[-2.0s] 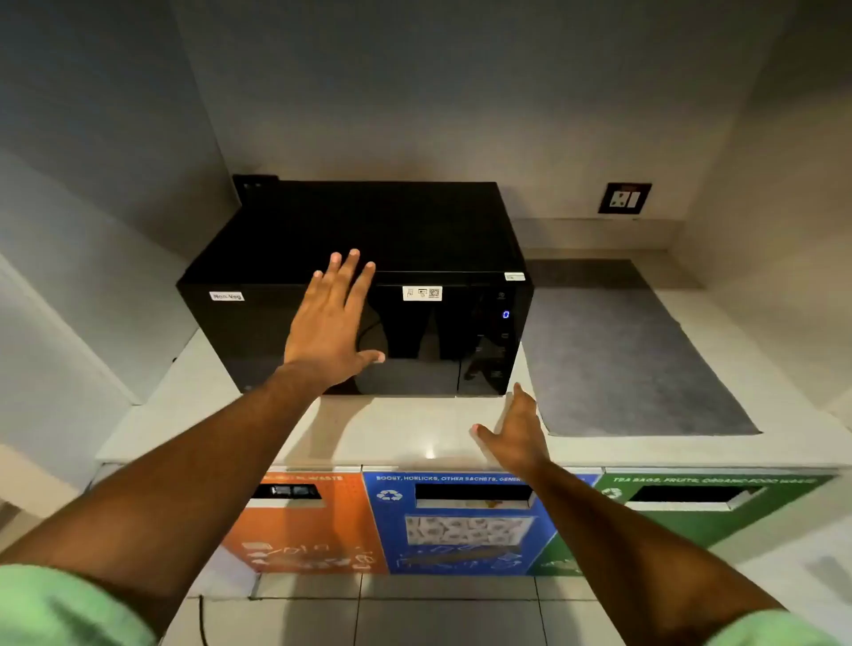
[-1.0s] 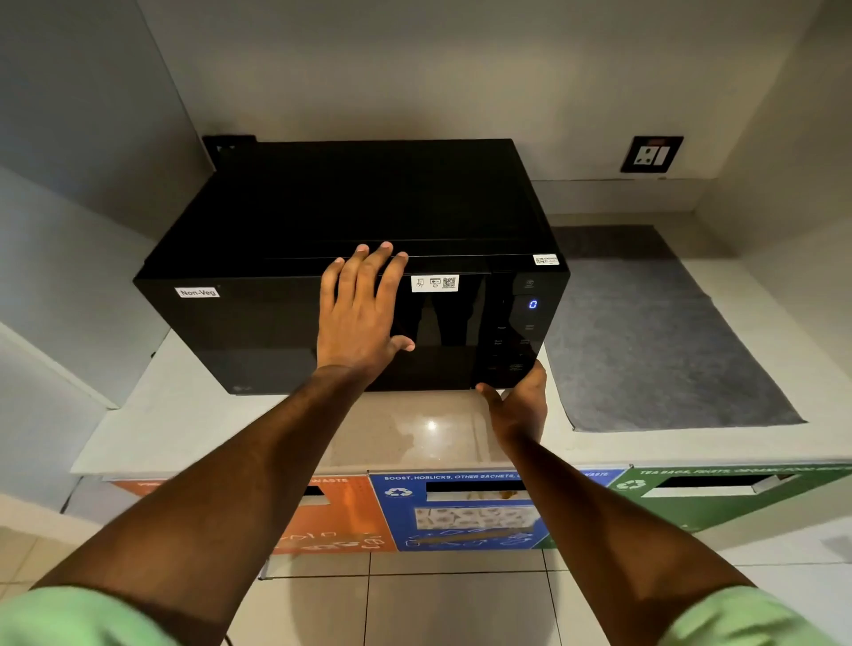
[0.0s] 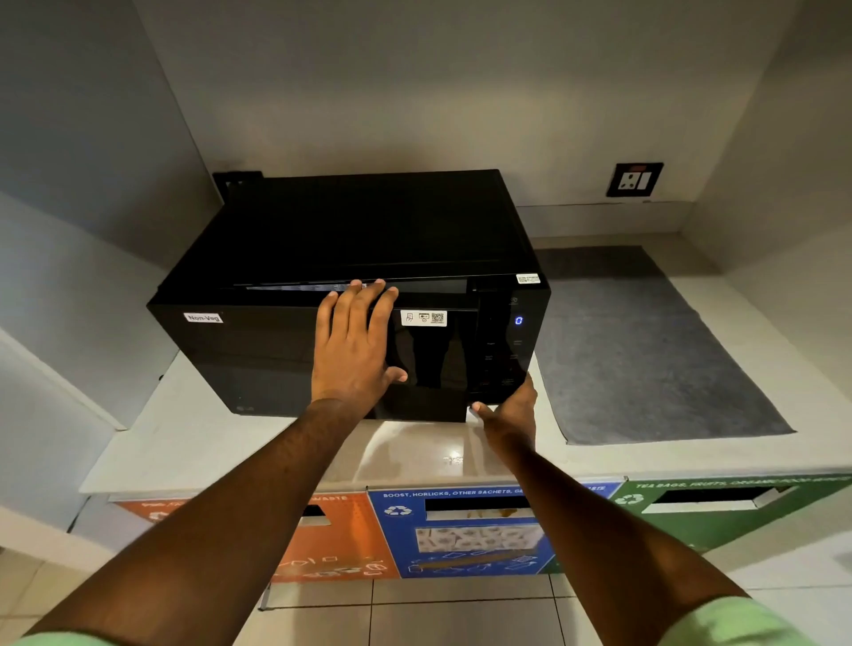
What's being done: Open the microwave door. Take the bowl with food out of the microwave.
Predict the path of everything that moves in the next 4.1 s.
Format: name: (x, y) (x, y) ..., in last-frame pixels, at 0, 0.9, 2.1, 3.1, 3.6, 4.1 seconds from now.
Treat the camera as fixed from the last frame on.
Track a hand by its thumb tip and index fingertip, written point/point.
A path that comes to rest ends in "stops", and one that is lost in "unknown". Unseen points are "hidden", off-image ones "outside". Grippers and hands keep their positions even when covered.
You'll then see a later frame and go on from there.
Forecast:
black microwave door: (333, 365) (312, 433) (118, 516) (117, 467) stops
left hand: (403, 378)/(382, 289) (348, 433)/(345, 370) (118, 433)/(54, 432) (276, 393)/(255, 362) (309, 312)/(292, 316) (322, 297)/(312, 295)
right hand: (473, 403)/(516, 373) (476, 428)/(509, 406) (415, 394)/(435, 373) (385, 352)/(409, 334) (364, 304)/(387, 298) (370, 293)/(383, 291)

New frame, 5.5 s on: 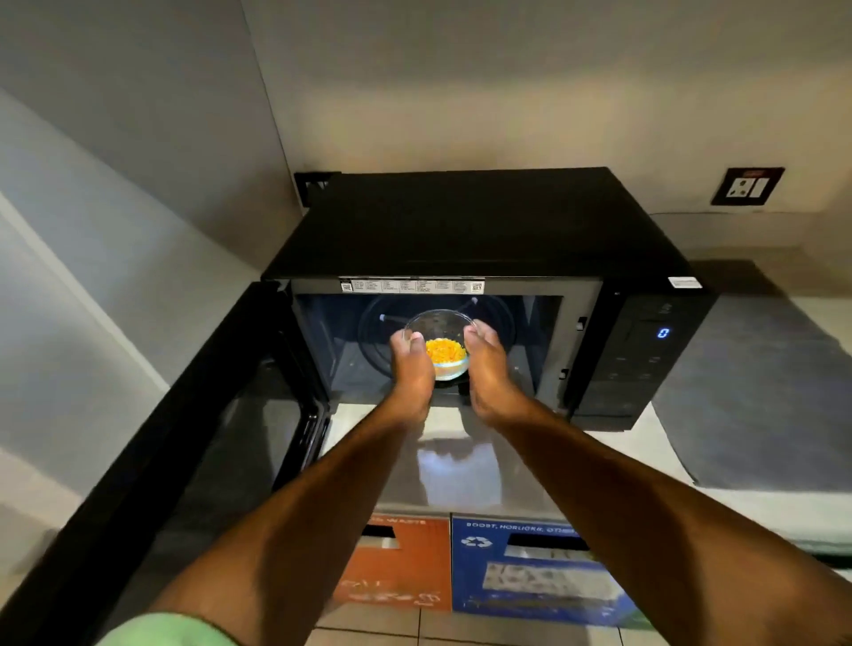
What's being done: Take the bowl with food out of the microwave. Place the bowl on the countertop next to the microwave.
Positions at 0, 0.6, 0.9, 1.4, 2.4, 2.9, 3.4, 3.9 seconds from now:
glass bowl of yellow food: (442, 349) (506, 396) (574, 421) (739, 436) (750, 370) (745, 378) (758, 377) (756, 379)
left hand: (414, 337)/(413, 332) (483, 389)/(472, 375) (552, 417)/(532, 398) (748, 432)/(704, 413) (746, 354)/(738, 360) (739, 365)/(723, 367) (746, 365)/(716, 360) (773, 385)/(730, 367)
right hand: (470, 332)/(471, 324) (549, 384)/(547, 370) (623, 408)/(614, 393) (796, 413)/(773, 400) (798, 356)/(783, 351) (795, 367)/(778, 366) (805, 365)/(786, 371) (784, 394)/(794, 371)

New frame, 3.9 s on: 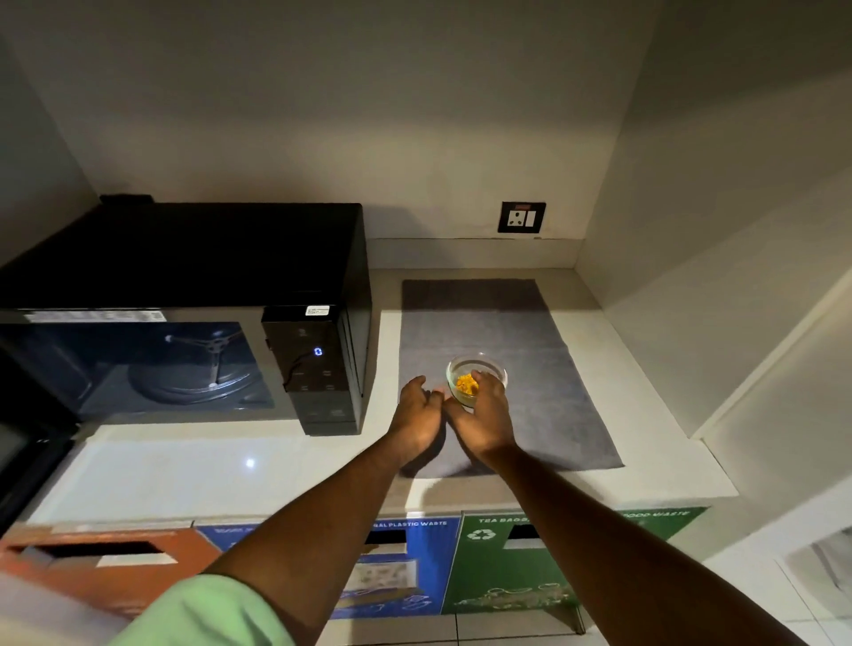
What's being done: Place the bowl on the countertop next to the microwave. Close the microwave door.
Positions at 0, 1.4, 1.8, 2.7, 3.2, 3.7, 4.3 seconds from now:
black microwave door: (20, 433) outside outside (82, 408) (105, 392) stops
left hand: (435, 389)/(424, 375) outside outside (194, 357)/(204, 304) (209, 335)/(221, 290) (212, 330)/(222, 285) (202, 341)/(210, 290)
right hand: (443, 396)/(472, 376) (16, 481)/(94, 430) (99, 463)/(168, 417) (229, 377)/(253, 364) (243, 351)/(262, 358) stops

